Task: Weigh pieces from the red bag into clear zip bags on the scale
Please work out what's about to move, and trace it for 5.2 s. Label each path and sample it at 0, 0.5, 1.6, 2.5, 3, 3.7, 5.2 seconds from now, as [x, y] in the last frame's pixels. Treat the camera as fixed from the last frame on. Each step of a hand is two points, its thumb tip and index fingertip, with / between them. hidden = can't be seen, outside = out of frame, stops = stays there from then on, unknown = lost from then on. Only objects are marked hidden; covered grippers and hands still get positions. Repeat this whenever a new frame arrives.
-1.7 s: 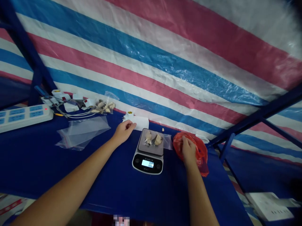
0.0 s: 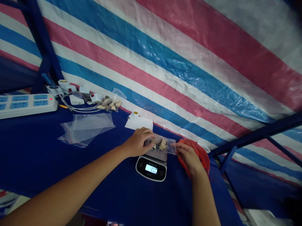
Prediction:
clear zip bag with dried slices: [163, 145] [161, 147] [159, 147] [170, 151] [179, 153] [176, 157] [171, 157]
pale dried slice: [163, 145] [162, 147] [185, 152] [180, 160] [184, 159] [181, 173] [181, 173]
left hand: [154, 142]/[156, 139] [154, 144]/[160, 142] [155, 142]/[157, 136] [177, 143]/[183, 141] [190, 142]/[187, 136] [187, 148]/[185, 141] [182, 152]/[179, 154]
right hand: [174, 148]/[171, 146] [166, 150]/[163, 143] [189, 148]/[186, 148] [183, 149]/[179, 144] [195, 146]/[189, 151] [191, 144]/[184, 150] [176, 163]/[182, 156]

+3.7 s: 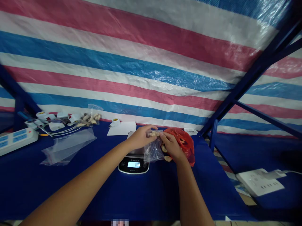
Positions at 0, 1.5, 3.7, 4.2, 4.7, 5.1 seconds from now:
clear zip bag with dried slices: [154, 148] [139, 149] [137, 140] stops
left hand: [158, 136]/[158, 131] [142, 141]/[142, 144] [113, 130]/[113, 132] [115, 130]/[115, 133] stops
right hand: [160, 132]/[159, 139] [137, 152]/[144, 144] [163, 135]/[164, 140] unknown

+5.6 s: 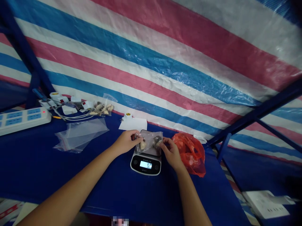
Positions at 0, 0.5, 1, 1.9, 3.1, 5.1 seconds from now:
clear zip bag with dried slices: [150, 142] [169, 140] [168, 144] [172, 143] [160, 145] [150, 147]
round dark-edged dried slice: [159, 143] [184, 145] [180, 160] [181, 163] [184, 181] hidden
left hand: [143, 138]/[141, 139] [164, 133]/[165, 134] [164, 135]/[165, 136] [175, 135]/[175, 135] [156, 164]/[166, 134] [152, 158]/[158, 138]
right hand: [161, 143]/[162, 144] [188, 145]/[187, 143] [178, 151]/[176, 150] [179, 154]/[169, 145] [182, 169]/[176, 163] unknown

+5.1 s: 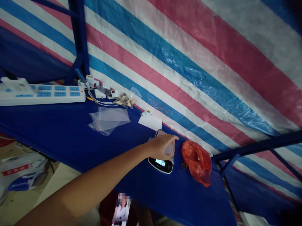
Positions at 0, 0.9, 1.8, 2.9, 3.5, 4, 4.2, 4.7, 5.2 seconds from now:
left hand: [171, 157]/[179, 141] [172, 158]/[180, 143] [167, 147]/[179, 132] [163, 129]/[160, 128] [159, 125]/[152, 128] [155, 120]/[146, 125] [156, 120]/[150, 124] [159, 122]/[150, 125] [156, 120]/[148, 125]

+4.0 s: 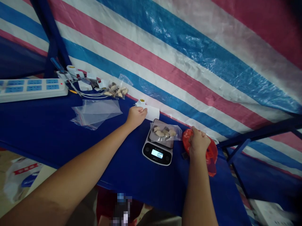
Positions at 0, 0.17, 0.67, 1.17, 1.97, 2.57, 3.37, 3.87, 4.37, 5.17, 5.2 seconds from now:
small dark dried piece: [184, 155] [184, 155] [184, 155] [184, 155] [184, 155] [184, 155] [184, 155] [184, 155] [185, 157] [200, 147] [200, 146]
left hand: [148, 108]/[138, 115] [149, 109]/[143, 113] [152, 111]/[142, 115] [149, 109]/[140, 114] [142, 111]/[145, 114] [143, 113]/[145, 116] stops

